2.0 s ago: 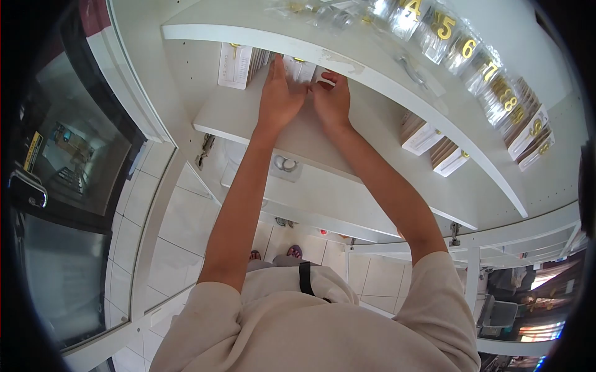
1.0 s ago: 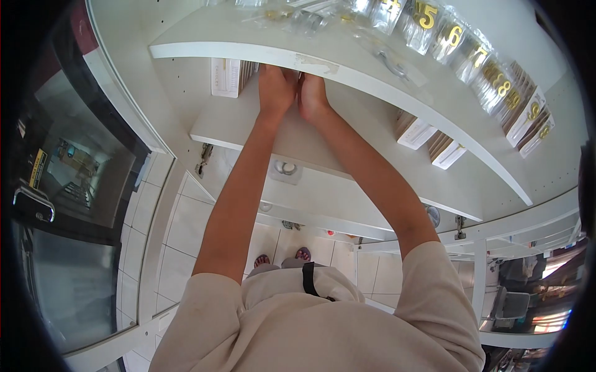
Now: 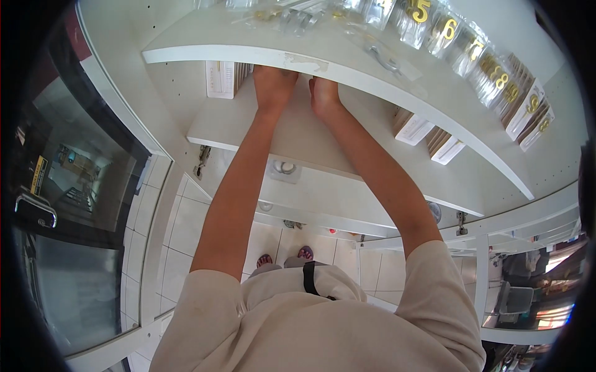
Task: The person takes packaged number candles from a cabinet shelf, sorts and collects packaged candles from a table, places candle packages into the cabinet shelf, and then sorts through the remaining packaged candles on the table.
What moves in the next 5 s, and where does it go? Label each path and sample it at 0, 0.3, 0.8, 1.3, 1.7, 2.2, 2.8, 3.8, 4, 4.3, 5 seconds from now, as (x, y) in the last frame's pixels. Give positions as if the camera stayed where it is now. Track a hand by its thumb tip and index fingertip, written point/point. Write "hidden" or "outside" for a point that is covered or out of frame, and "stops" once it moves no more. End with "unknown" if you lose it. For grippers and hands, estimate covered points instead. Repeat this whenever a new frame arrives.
left hand: (295, 72)/(285, 53) (294, 72)/(282, 55) (293, 74)/(278, 57) (292, 74)/(279, 57) (293, 73)/(281, 57) (294, 73)/(283, 59) (294, 99)/(255, 66) (296, 265)/(287, 223) (312, 275)/(314, 242) (341, 335)/(351, 321) outside
right hand: (317, 59)/(309, 57) (312, 59)/(307, 58) (302, 61)/(308, 50) (301, 61)/(309, 46) (309, 59)/(308, 47) (329, 55)/(313, 44) (307, 72)/(311, 68) (327, 210)/(347, 174) (344, 289)/(366, 271) (365, 370)/(382, 363) outside

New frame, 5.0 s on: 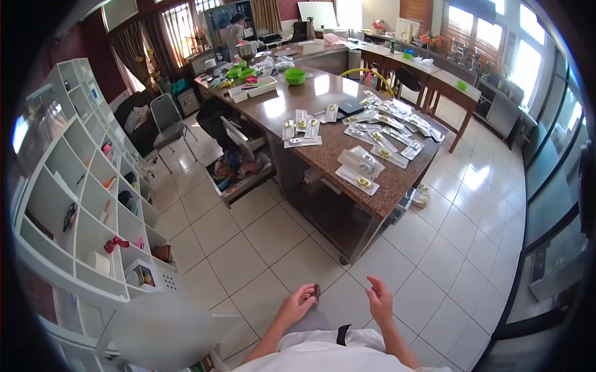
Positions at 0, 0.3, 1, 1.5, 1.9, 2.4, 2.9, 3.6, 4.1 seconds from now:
silver number 2 candle pack: hidden hidden (391, 112) (391, 112) (391, 112) (382, 121) (381, 184) (371, 200) (381, 172)
left hand: (314, 300)/(313, 287) (326, 247)/(329, 236) (368, 161)/(368, 147) (367, 165)/(362, 154) (349, 163)/(342, 155) (374, 139)/(360, 134) (393, 164)/(383, 163) (382, 175)/(374, 177) (388, 146)/(379, 149)
right hand: (367, 293)/(367, 280) (363, 238)/(365, 225) (402, 159)/(402, 150) (426, 138)/(426, 132) (409, 111)/(410, 104) (404, 118)/(404, 111) (415, 170)/(409, 156) (444, 136)/(443, 127) (428, 125)/(426, 117)

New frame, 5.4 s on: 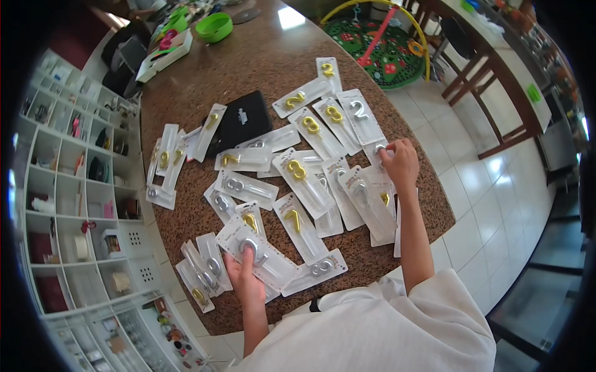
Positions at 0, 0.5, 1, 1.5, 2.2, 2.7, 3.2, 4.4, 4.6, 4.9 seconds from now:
silver number 2 candle pack: (256, 253) (243, 261) (236, 265) (250, 259) (254, 271) hidden hidden hidden hidden hidden
silver number 2 candle pack: (380, 160) (391, 152) (415, 154) (346, 199) (279, 259) (242, 273) (252, 270) hidden hidden hidden
silver number 2 candle pack: (360, 116) (360, 116) (360, 116) (360, 116) (360, 116) (361, 99) (373, 109) (263, 260) (262, 262) (225, 274)
left hand: (245, 251)/(238, 241) (233, 260)/(225, 250) (225, 266)/(218, 255) (244, 265)/(237, 243) (265, 264)/(258, 246) (230, 268)/(223, 254) (238, 271)/(231, 257) (234, 266)/(234, 251) (243, 267)/(236, 254) (207, 278)/(201, 270)
right hand: (385, 153)/(390, 149) (392, 138)/(399, 129) (415, 145)/(420, 134) (347, 189)/(351, 152) (271, 257)/(264, 234) (363, 112)/(368, 100) (371, 122)/(380, 110) (266, 275)/(248, 259) (268, 276)/(252, 264) (286, 258)/(275, 246)

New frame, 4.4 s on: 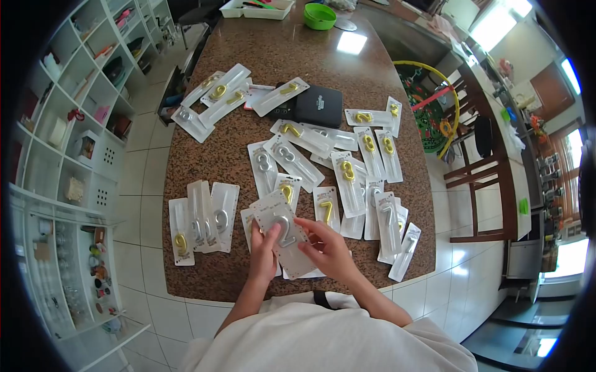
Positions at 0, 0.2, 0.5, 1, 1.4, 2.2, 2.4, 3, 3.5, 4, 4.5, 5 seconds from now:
silver number 2 candle pack: (284, 234) (283, 236) (234, 234) (175, 243) (163, 275) (180, 250) (185, 243) (200, 244) (211, 245) (221, 236) (217, 239) (221, 236)
gold number 3 candle pack: (348, 183) (348, 183) (348, 183) (348, 183) (348, 183) (351, 183) (334, 190) (326, 198) stops
gold number 2 candle pack: (369, 118) (369, 118) (369, 118) (369, 118) (369, 118) (369, 118) (369, 118) (369, 118) (369, 118) (392, 116) stops
left hand: (269, 226)/(269, 212) (276, 231)/(268, 217) (223, 228)/(215, 216) (160, 242)/(159, 232) (148, 273)/(150, 265) (165, 241)/(171, 229) (170, 233)/(175, 220) (183, 236)/(189, 225) (194, 239)/(197, 227) (207, 230)/(210, 218) stops
right hand: (304, 246)/(296, 224) (307, 248)/(300, 230) (329, 238)/(328, 222) (325, 239)/(323, 225) (281, 247)/(272, 234) (351, 200)/(359, 181) (333, 207)/(341, 185) (401, 143)/(405, 136) (382, 113)/(385, 100) (403, 111)/(405, 111) (394, 106)/(410, 104) (384, 112)/(398, 107)

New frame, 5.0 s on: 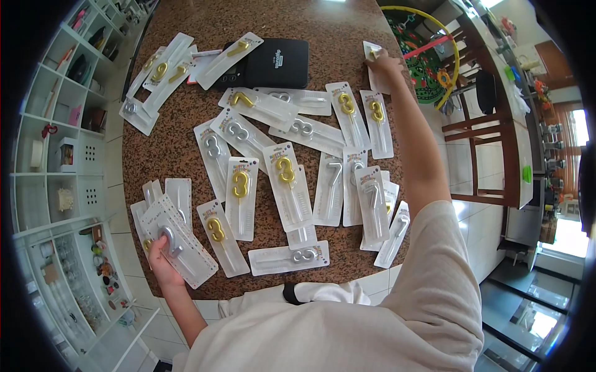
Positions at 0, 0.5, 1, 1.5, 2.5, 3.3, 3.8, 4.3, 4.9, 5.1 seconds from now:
silver number 2 candle pack: (179, 242) (188, 239) (194, 236) (238, 237) hidden hidden hidden hidden hidden hidden
gold number 2 candle pack: (376, 69) (377, 73) (379, 64) (258, 230) hidden hidden hidden hidden hidden hidden
gold number 2 candle pack: (378, 65) (380, 69) (386, 64) (270, 217) (209, 292) outside outside (119, 363) (79, 336) (67, 340)
left hand: (161, 240)/(163, 224) (170, 236)/(172, 221) (177, 233)/(181, 217) (209, 228)/(218, 214) (189, 297)/(186, 278) outside outside (116, 371)/(119, 370) (79, 343)/(77, 340) unknown
right hand: (368, 62)/(386, 55) (368, 66)/(380, 54) (371, 62)/(388, 48) (267, 211)/(255, 183) (196, 306)/(181, 285) outside outside (118, 367)/(115, 360) (79, 340)/(75, 334) unknown

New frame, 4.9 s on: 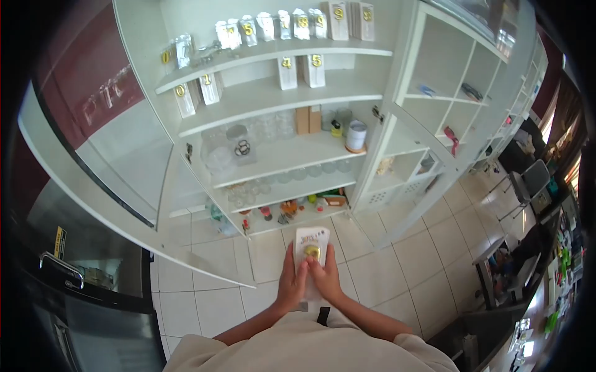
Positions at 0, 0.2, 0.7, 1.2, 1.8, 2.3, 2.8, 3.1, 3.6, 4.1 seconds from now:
gold number 2 candle pack: (312, 259) (257, 168) (239, 97) (240, 91) hidden hidden hidden hidden hidden hidden
left hand: (306, 265)/(295, 244) (253, 173)/(243, 157) (237, 112)/(227, 103) (236, 91)/(228, 86) (243, 83)/(234, 77) (247, 80)/(236, 78) (244, 80)/(233, 80) (241, 79)/(230, 79) (239, 80)/(230, 79) unknown
right hand: (308, 262)/(315, 249) (255, 171)/(263, 158) (237, 93)/(241, 91) (239, 78)/(240, 76) (272, 75)/(264, 73) (277, 71)/(267, 68) (246, 67)/(246, 61) (244, 65)/(241, 62) (251, 76)/(250, 73) (250, 73)/(250, 71)

